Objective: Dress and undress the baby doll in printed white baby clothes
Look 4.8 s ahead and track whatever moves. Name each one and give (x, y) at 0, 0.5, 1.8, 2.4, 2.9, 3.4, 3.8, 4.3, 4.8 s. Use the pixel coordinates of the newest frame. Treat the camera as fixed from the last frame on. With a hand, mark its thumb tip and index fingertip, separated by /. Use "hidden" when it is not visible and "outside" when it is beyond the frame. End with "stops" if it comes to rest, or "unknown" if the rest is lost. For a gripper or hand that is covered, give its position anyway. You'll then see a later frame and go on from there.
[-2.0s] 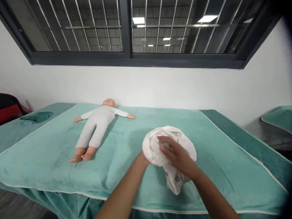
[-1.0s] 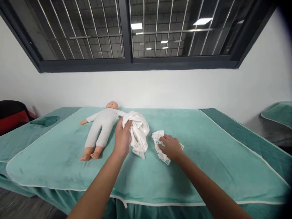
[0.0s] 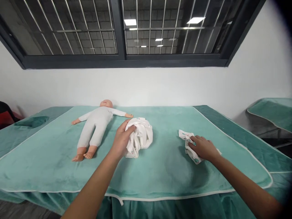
printed white baby shirt: (139, 135) (141, 134) (146, 135) (148, 147) (146, 151) (146, 143) (145, 140) stops
printed white baby pants: (193, 148) (202, 150) stops
left hand: (136, 125)/(137, 121) (141, 123)/(143, 115) (113, 119)/(116, 117) (123, 128)/(120, 127) (142, 133)/(141, 131) (141, 127)/(136, 121) (139, 126)/(135, 122) (139, 126)/(135, 120) (139, 127)/(136, 122)
right hand: (191, 142)/(192, 141) (147, 129)/(144, 121) (180, 123)/(173, 122) (169, 127)/(164, 126) (148, 137)/(149, 133) (150, 128)/(151, 122) (149, 127)/(152, 122) (149, 127)/(153, 119) (157, 126)/(155, 121)

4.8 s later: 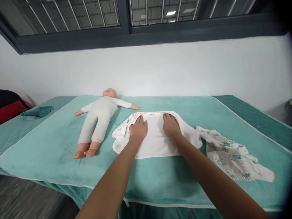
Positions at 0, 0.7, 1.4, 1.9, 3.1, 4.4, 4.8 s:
right hand: (168, 120)/(165, 114) (153, 120)/(158, 114) (165, 165)/(161, 147) (188, 129)/(190, 131) (194, 118)/(198, 117) (198, 118)/(202, 119) (187, 121)/(185, 116)

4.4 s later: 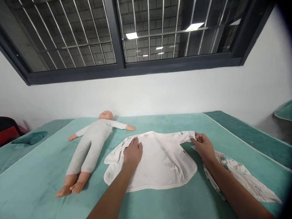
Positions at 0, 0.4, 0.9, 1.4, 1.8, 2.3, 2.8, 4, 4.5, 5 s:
printed white baby shirt: (151, 161) (151, 161) (151, 162) (144, 163) (145, 163) (144, 162) (142, 166) stops
baby doll: (96, 135) (96, 135) (96, 135) (96, 135) (96, 135) (96, 135) (96, 135) (97, 138) (101, 137) (145, 147)
left hand: (139, 143)/(138, 138) (139, 143)/(138, 138) (139, 145)/(141, 141) (121, 155)/(125, 151) (108, 150)/(112, 143) (120, 152)/(121, 145) (125, 155)/(128, 148) (84, 142)/(89, 140) (88, 139)/(95, 135) (140, 156)/(137, 144)
right hand: (192, 138)/(196, 139) (182, 142)/(180, 136) (164, 142)/(162, 137) (143, 155)/(144, 145) (143, 155)/(144, 146) (143, 155)/(143, 146) (147, 154)/(152, 145) (106, 120)/(113, 120) (108, 117)/(113, 118) (145, 123)/(150, 120)

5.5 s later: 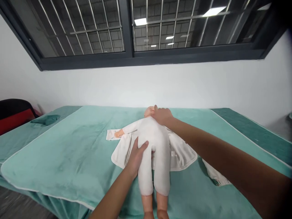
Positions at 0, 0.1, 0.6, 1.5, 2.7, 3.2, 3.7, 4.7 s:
printed white baby shirt: (173, 152) (173, 152) (134, 153) (139, 148) (142, 146) (138, 144) (140, 131) (145, 139)
baby doll: (153, 137) (153, 140) (153, 141) (161, 142) (160, 138) (153, 138) (150, 143) (149, 144)
left hand: (148, 141)/(145, 135) (146, 141)/(144, 136) (133, 144)/(134, 139) (145, 126)/(144, 130) (142, 123)/(141, 128) (139, 120)/(137, 124) (149, 127)/(150, 130) (145, 160)/(145, 163)
right hand: (149, 114)/(153, 108) (142, 116)/(143, 109) (130, 132)/(130, 129) (137, 129)/(136, 126) (171, 125)/(175, 121) (160, 129)/(168, 122) (156, 131)/(162, 123) (161, 132)/(162, 139)

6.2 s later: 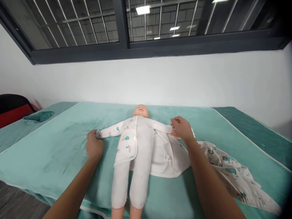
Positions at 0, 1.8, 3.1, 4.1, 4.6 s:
printed white baby shirt: (135, 141) (158, 148) (147, 141) (143, 143) (138, 142)
baby doll: (138, 143) (140, 145) (140, 146) (140, 146) (138, 149)
left hand: (98, 138)/(97, 130) (159, 125)/(165, 125) (149, 117)/(153, 118) (142, 141)/(144, 134) (125, 137)/(125, 134)
right hand: (172, 121)/(172, 125) (169, 126)/(172, 130) (157, 140)/(152, 124) (158, 131)/(160, 141) (153, 136)/(156, 142)

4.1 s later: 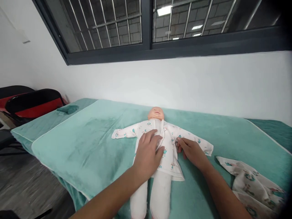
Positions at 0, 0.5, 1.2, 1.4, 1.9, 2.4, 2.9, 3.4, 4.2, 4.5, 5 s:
printed white baby shirt: (162, 149) (157, 146) (165, 131) (165, 130) (164, 129) (164, 128) (164, 131) stops
printed white baby pants: (253, 189) (253, 189) (253, 189) (253, 189) (253, 189) (253, 189) (253, 189) (212, 180) (152, 172) (129, 169) (96, 189)
baby doll: (156, 152) (155, 153) (165, 139) stops
left hand: (161, 146)/(163, 139) (143, 139)/(142, 135) (151, 128)/(151, 128) (151, 138)/(150, 133) (147, 145)/(150, 141) (144, 145)/(146, 146) (144, 153)/(139, 162) (163, 183)/(160, 177) (130, 137)/(122, 138) (104, 116)/(103, 122) (84, 113)/(92, 112)
right hand: (178, 138)/(179, 148) (172, 142)/(174, 149) (181, 134)/(180, 132) (182, 137)/(182, 135) (172, 148)/(173, 137) (179, 146)/(180, 147) (248, 202)/(246, 184) (218, 164)/(201, 156) (163, 150)/(137, 123) (151, 165)/(143, 145) (150, 163)/(146, 163)

